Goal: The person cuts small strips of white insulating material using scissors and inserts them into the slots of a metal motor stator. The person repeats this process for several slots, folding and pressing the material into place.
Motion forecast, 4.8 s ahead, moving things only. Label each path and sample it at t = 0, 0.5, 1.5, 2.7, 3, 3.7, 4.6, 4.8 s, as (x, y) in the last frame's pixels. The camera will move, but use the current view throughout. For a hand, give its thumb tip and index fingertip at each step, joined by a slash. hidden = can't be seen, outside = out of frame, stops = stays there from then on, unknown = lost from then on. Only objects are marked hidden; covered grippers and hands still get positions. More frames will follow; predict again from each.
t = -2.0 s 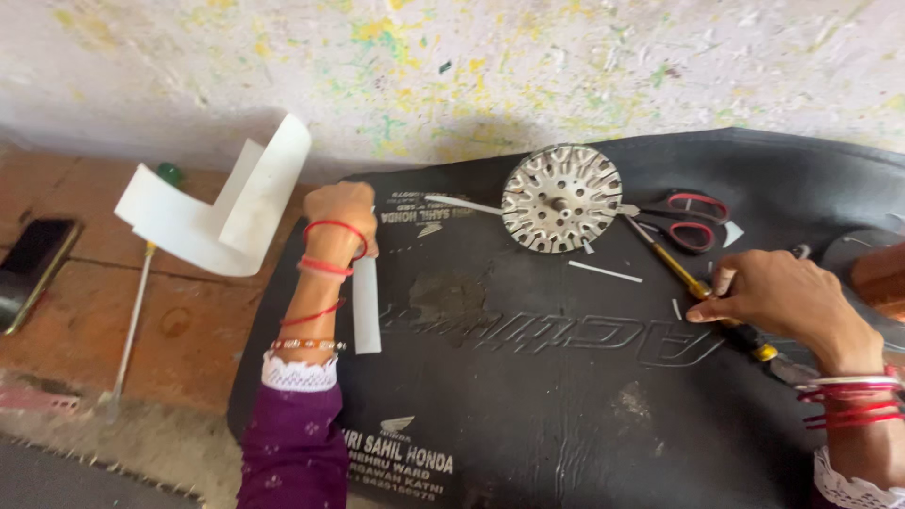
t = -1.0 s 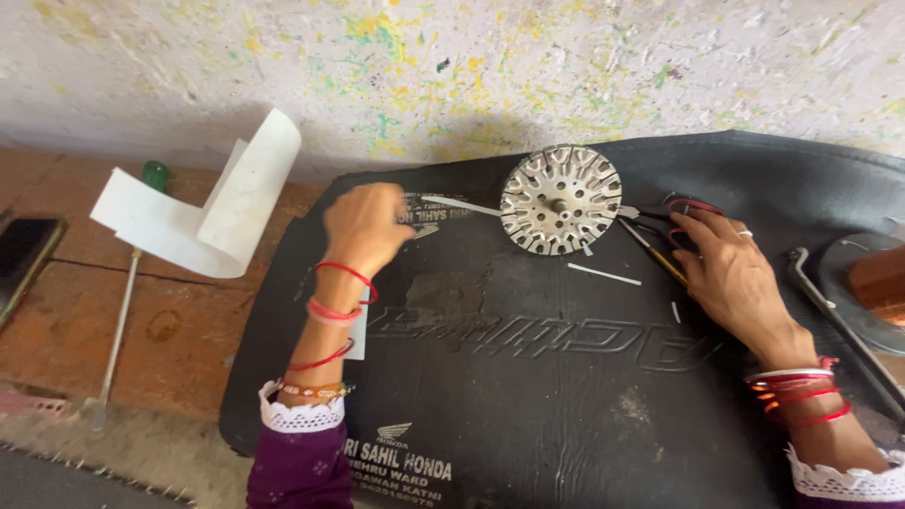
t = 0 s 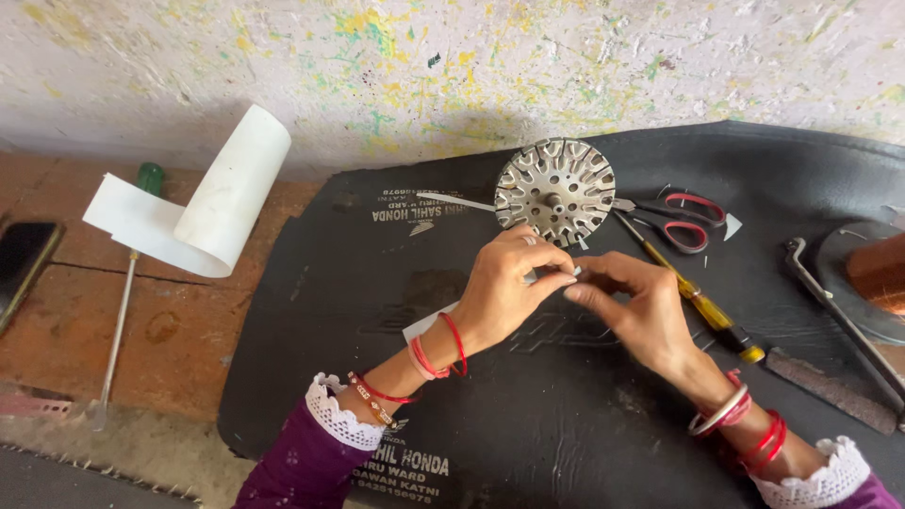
scissors with black and red handles: (662, 216) (662, 216) (739, 246) (566, 283) (573, 283) (612, 277) stops
long white insulation strip: (450, 314) (540, 269) (510, 249) (513, 234) (528, 231) (599, 205) (588, 202) (586, 205)
left hand: (571, 276)/(570, 267) (543, 275)/(547, 267) (515, 247)/(515, 251) (530, 239)/(534, 242) (547, 232)/(549, 237) (599, 215)/(595, 229) stops
right hand: (572, 299)/(575, 272) (652, 245)/(654, 228) (758, 279)/(754, 270) (586, 349)/(552, 329) (595, 348)/(553, 325) (615, 345)/(590, 334) (598, 342)/(596, 348) (594, 336)/(590, 340)

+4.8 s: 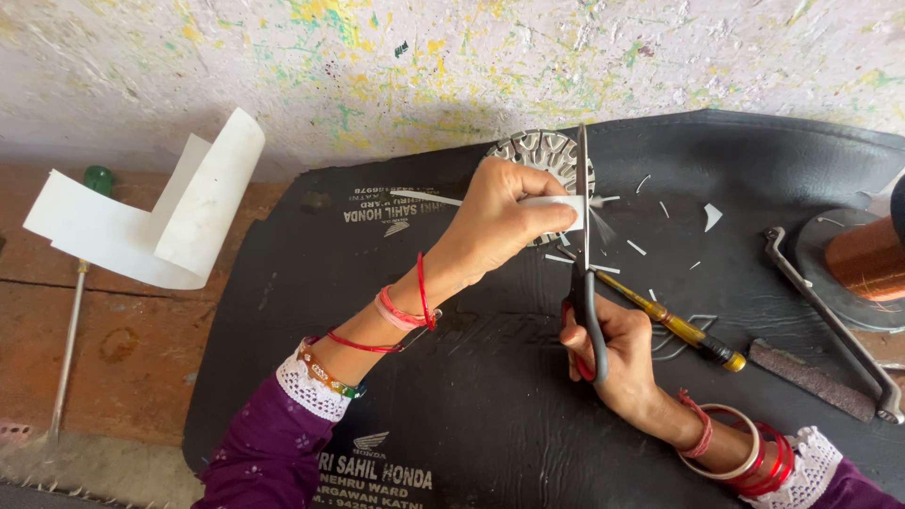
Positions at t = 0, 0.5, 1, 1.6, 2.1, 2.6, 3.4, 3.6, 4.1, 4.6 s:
scissors with black and red handles: (585, 269) (708, 208) (662, 214) (570, 275) (568, 278) (563, 281) (561, 279) (564, 273) (556, 276) (546, 279)
long white insulation strip: (543, 206) (569, 252) (555, 224) (539, 212) (536, 222) (529, 231) (524, 231) (527, 226) (499, 243) (471, 233)
left hand: (573, 211)/(568, 226) (567, 247)/(592, 215) (556, 221)/(559, 225) (550, 207)/(550, 221) (555, 213)/(550, 227) (551, 218)/(544, 233) (545, 216)/(534, 237) (545, 212)/(529, 177) (540, 220)/(566, 182) (525, 201)/(539, 181)
right hand: (571, 337)/(569, 339) (635, 255)/(633, 252) (654, 268)/(615, 271) (580, 347)/(556, 326) (575, 348)/(557, 329) (569, 355)/(557, 338) (551, 348)/(560, 349) (561, 342)/(559, 344) (563, 341)/(558, 351) (543, 341)/(556, 347)

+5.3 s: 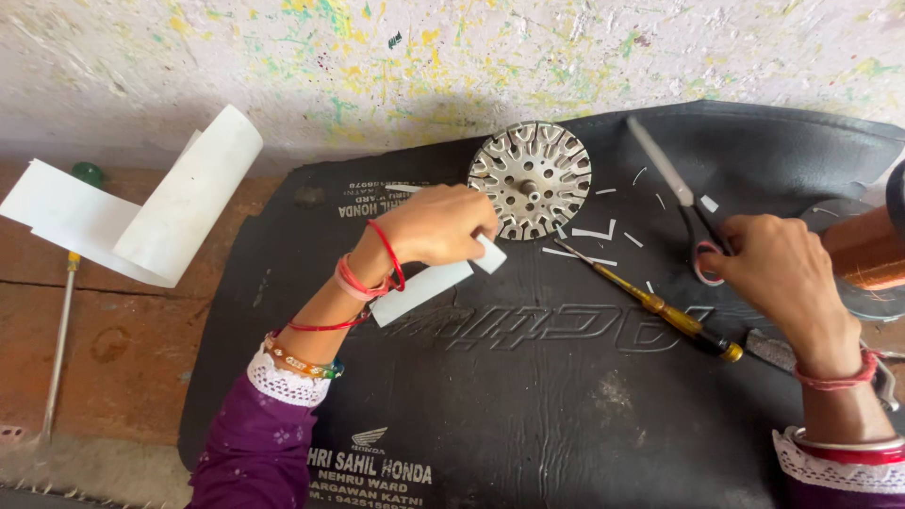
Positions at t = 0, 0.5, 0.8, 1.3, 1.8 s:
scissors with black and red handles: (684, 202) (663, 230) stops
long white insulation strip: (421, 290) (400, 298) (433, 291) stops
small white insulation piece: (489, 256) (541, 265) (554, 287) (542, 298) (541, 301)
left hand: (476, 249)/(475, 243) (534, 264)/(534, 258) (544, 292)/(540, 283) (542, 285)/(539, 267) (537, 289)/(537, 284)
right hand: (703, 253)/(719, 244) (607, 266)/(616, 244) (565, 290)/(567, 273) (567, 288)/(559, 270) (556, 299)/(554, 278)

